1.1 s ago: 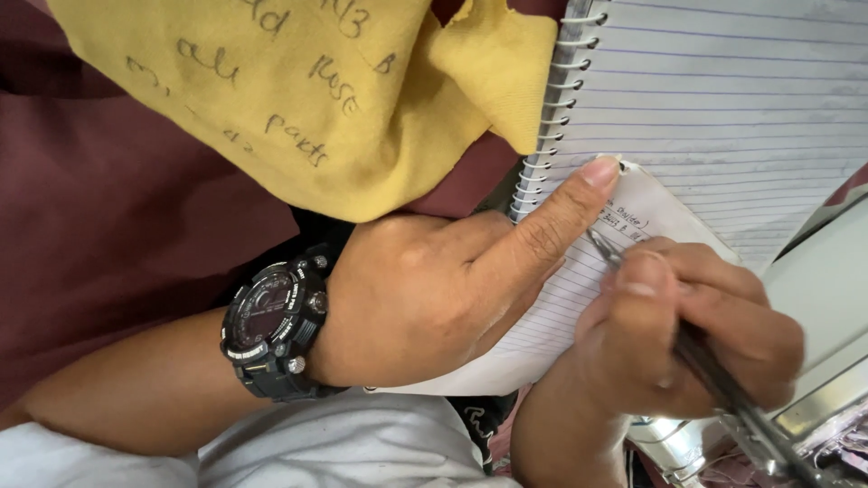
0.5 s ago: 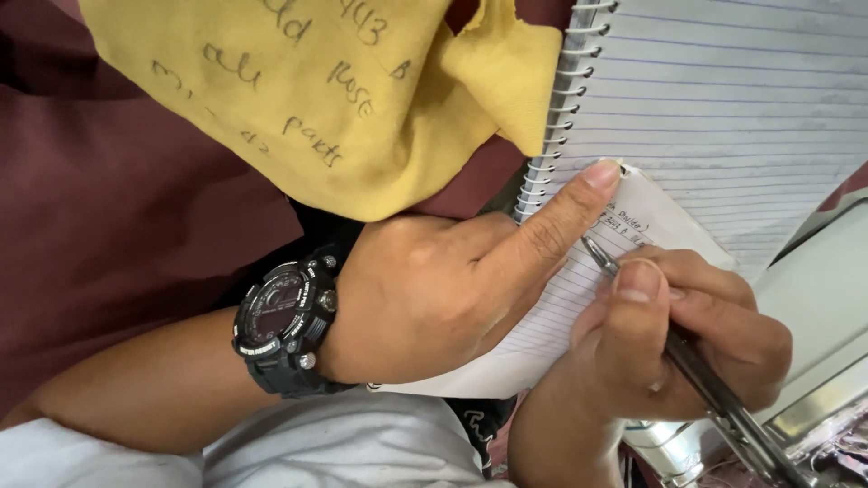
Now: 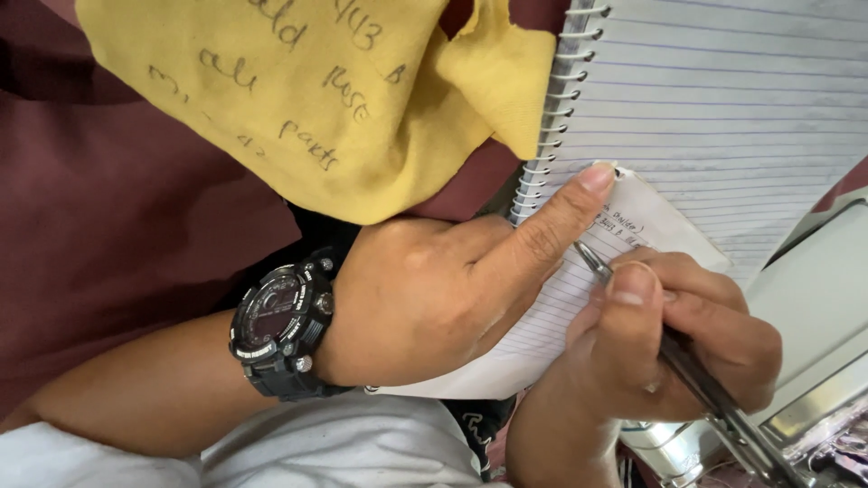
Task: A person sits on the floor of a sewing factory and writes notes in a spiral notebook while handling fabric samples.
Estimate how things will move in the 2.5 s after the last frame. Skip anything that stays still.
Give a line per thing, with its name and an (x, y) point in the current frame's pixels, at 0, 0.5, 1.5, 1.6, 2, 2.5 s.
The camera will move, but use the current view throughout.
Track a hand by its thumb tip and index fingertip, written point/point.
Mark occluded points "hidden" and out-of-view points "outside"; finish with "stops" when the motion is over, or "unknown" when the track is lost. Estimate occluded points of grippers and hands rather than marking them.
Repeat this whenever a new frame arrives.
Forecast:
dark pen with silver tip: (686, 366) (714, 378) (697, 366) (694, 364) stops
right hand: (648, 273)/(683, 311) (687, 296)/(718, 325) (654, 267)/(691, 306) (650, 265)/(685, 303) (642, 262)/(677, 300) (657, 265)/(691, 302)

